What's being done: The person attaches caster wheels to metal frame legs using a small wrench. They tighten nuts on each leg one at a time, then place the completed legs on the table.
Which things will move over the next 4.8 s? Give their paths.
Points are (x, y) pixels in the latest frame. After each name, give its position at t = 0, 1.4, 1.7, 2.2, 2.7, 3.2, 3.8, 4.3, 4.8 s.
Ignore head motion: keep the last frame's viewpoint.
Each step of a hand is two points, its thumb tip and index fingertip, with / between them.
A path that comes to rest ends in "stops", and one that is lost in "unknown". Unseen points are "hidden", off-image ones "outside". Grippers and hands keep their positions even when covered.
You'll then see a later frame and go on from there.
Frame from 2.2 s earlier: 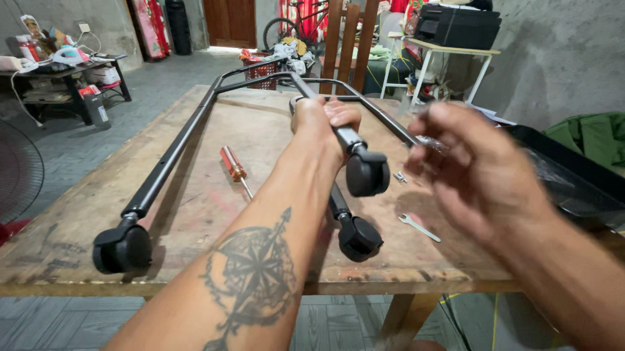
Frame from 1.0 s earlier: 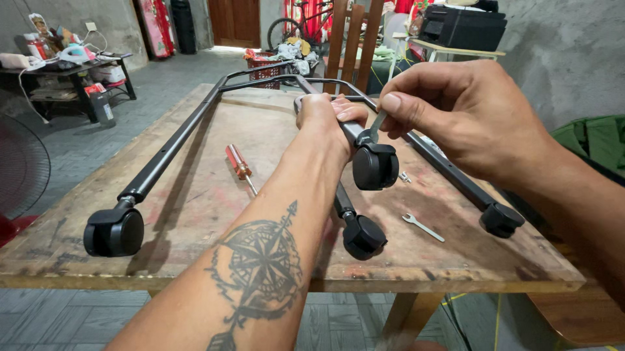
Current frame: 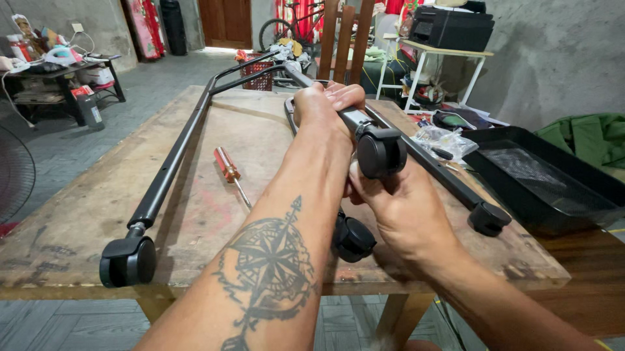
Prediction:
black U-shaped metal frame with casters: (180, 146) (172, 141) (170, 136) stops
small flat silver wrench: hidden (378, 127) (375, 126) (367, 127) (366, 124) (373, 119) (370, 117) stops
left hand: (320, 77)/(323, 89) (326, 99)/(328, 101) (325, 98)/(328, 101) (327, 98)/(328, 101) (323, 94)/(323, 99) (323, 93)/(324, 99) (325, 93)/(322, 98) stops
right hand: (353, 173)/(350, 173) (396, 109)/(393, 108) (388, 108)/(384, 105) (379, 107)/(375, 110) (380, 103)/(370, 112) (386, 95)/(378, 100) (381, 96)/(373, 98) (373, 94)/(365, 100) (370, 95)/(363, 106)

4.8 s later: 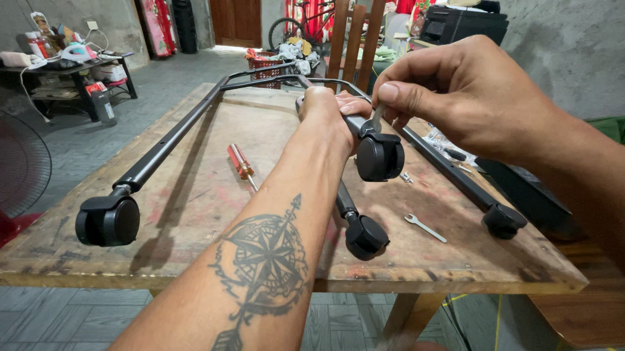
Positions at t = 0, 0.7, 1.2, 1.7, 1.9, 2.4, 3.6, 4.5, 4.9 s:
black U-shaped metal frame with casters: (178, 131) (177, 132) (176, 140) (190, 146) (193, 147) (191, 144) (186, 144) (153, 153) (151, 152)
small flat silver wrench: (377, 117) (379, 118) (381, 123) hidden hidden hidden hidden (357, 159) (334, 162)
left hand: (334, 90)/(328, 98) (333, 91)/(329, 99) (337, 93)/(333, 100) (330, 80)/(336, 92) (333, 84)/(340, 94) (330, 89)/(342, 97) (325, 95)/(356, 112) (347, 188)/(339, 173) (351, 196)/(341, 192)
right hand: (383, 94)/(374, 105) (386, 97)/(377, 104) (390, 98)/(384, 107) (388, 174)/(375, 179) (369, 176)/(360, 178) (370, 185)/(357, 181) (384, 164)/(369, 166) (376, 155)/(368, 151) (345, 146)/(345, 144)

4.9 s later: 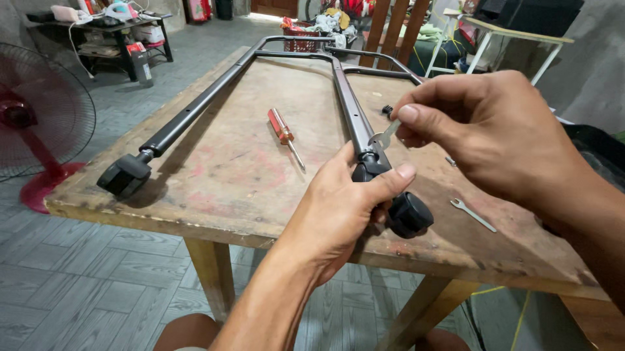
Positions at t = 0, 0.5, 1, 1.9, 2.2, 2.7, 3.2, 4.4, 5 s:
black U-shaped metal frame with casters: (205, 99) (198, 95) (197, 94) (192, 92) (191, 92) (194, 90) (192, 88) (203, 68) (200, 58)
small flat silver wrench: (389, 132) (379, 138) (369, 146) (367, 130) (365, 129) (354, 131) (340, 135) (379, 136) (381, 160)
left hand: (409, 168)/(393, 164) (405, 171)/(396, 152) (403, 170)/(389, 157) (388, 150)/(378, 160) (388, 151)/(380, 161) (388, 153)/(380, 160) (378, 158)/(373, 159) (346, 120)/(376, 136) (346, 119)/(370, 135)
right hand: (405, 114)/(402, 114) (389, 117)/(386, 114) (368, 133)/(370, 121) (375, 109)/(373, 109) (373, 114)/(372, 108) (351, 115)/(363, 110) (346, 121)/(350, 122) (395, 129)/(391, 133) (391, 168)/(381, 160)

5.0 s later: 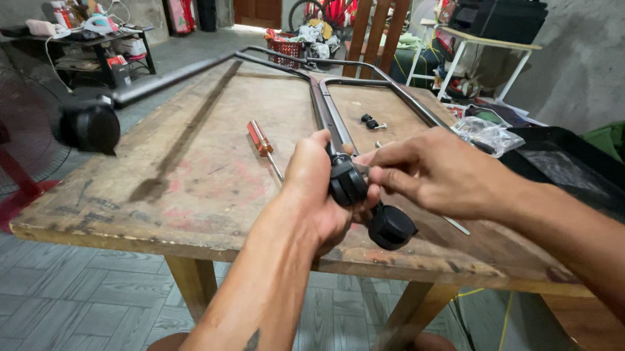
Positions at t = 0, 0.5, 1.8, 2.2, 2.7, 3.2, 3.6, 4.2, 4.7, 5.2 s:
black U-shaped metal frame with casters: (181, 76) (193, 99) (176, 98) (178, 97) (178, 98) (175, 97) (176, 97) (197, 107) stops
small flat silver wrench: (361, 169) (362, 144) (333, 136) (332, 140) (338, 144) (353, 149) (355, 148) (419, 155) (393, 170) (385, 157)
left hand: (327, 130)/(350, 145) (324, 131)/(355, 139) (322, 127)/(343, 144) (327, 135)/(345, 142) (334, 128)/(351, 147) (331, 132)/(352, 147) (335, 131)/(354, 153) (356, 144)/(357, 176) (165, 85)/(162, 103) (158, 118)/(189, 150)
right hand: (371, 176)/(362, 168) (386, 135)/(374, 137) (332, 120)/(329, 110) (324, 126)/(335, 124) (337, 130)/(342, 131) (361, 132)/(367, 134) (361, 132)/(365, 137) (433, 140)/(426, 153) (410, 151)/(403, 163) (403, 143)/(396, 157)

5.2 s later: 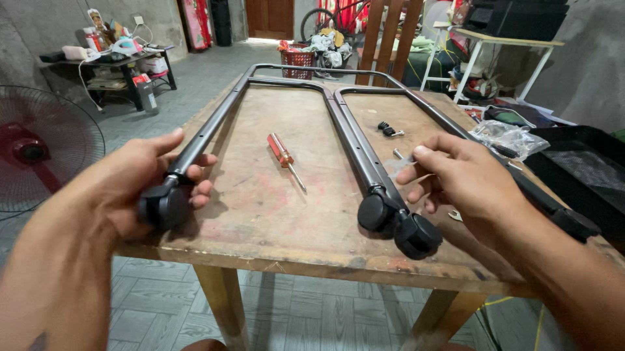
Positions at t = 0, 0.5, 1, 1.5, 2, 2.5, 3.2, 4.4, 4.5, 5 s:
black U-shaped metal frame with casters: (215, 119) (221, 116) (277, 107) (280, 113) (271, 116) (268, 116) (268, 115) (267, 115) (267, 115) (274, 116)
small flat silver wrench: (400, 164) (403, 148) (483, 120) (423, 122) (338, 150) (320, 157) (321, 156) (311, 164) (314, 163) (337, 174)
left hand: (181, 134)/(210, 163) (202, 129)/(217, 143) (290, 123)/(321, 135) (300, 135)/(331, 151) (273, 134)/(312, 152) (277, 134)/(313, 152) (277, 132)/(315, 153) (281, 136)/(318, 150) (284, 136)/(317, 151) (287, 133)/(319, 148)
right hand: (418, 149)/(411, 163) (423, 131)/(409, 145) (502, 106)/(490, 114) (449, 115)/(448, 114) (346, 128)/(347, 132) (325, 136)/(324, 136) (325, 137)/(324, 138) (308, 149)/(307, 142) (314, 148)/(313, 142) (351, 184)/(340, 174)

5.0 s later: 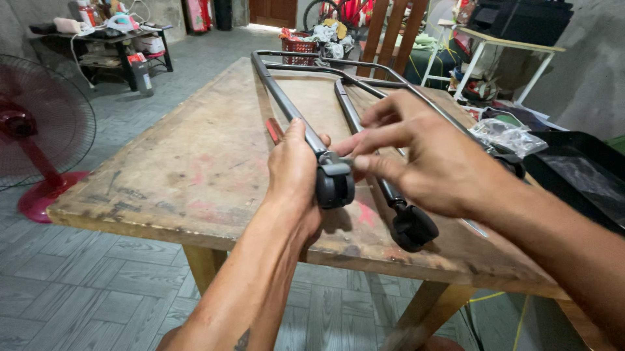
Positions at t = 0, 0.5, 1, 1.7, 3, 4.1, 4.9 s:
small flat silver wrench: (342, 161) (345, 157) (347, 154) (331, 144) (327, 142) hidden (334, 152)
left hand: (292, 117)/(323, 134) (287, 120)/(319, 136) (288, 119)/(323, 140) (294, 123)/(339, 133) (290, 124)/(338, 137) (289, 123)/(322, 141) (287, 121)/(319, 139)
right hand: (356, 171)/(345, 161) (356, 194)/(344, 185) (371, 150)/(368, 145) (334, 122)/(331, 133) (327, 121)/(323, 130) (355, 193)/(336, 183) (353, 141)/(343, 143)

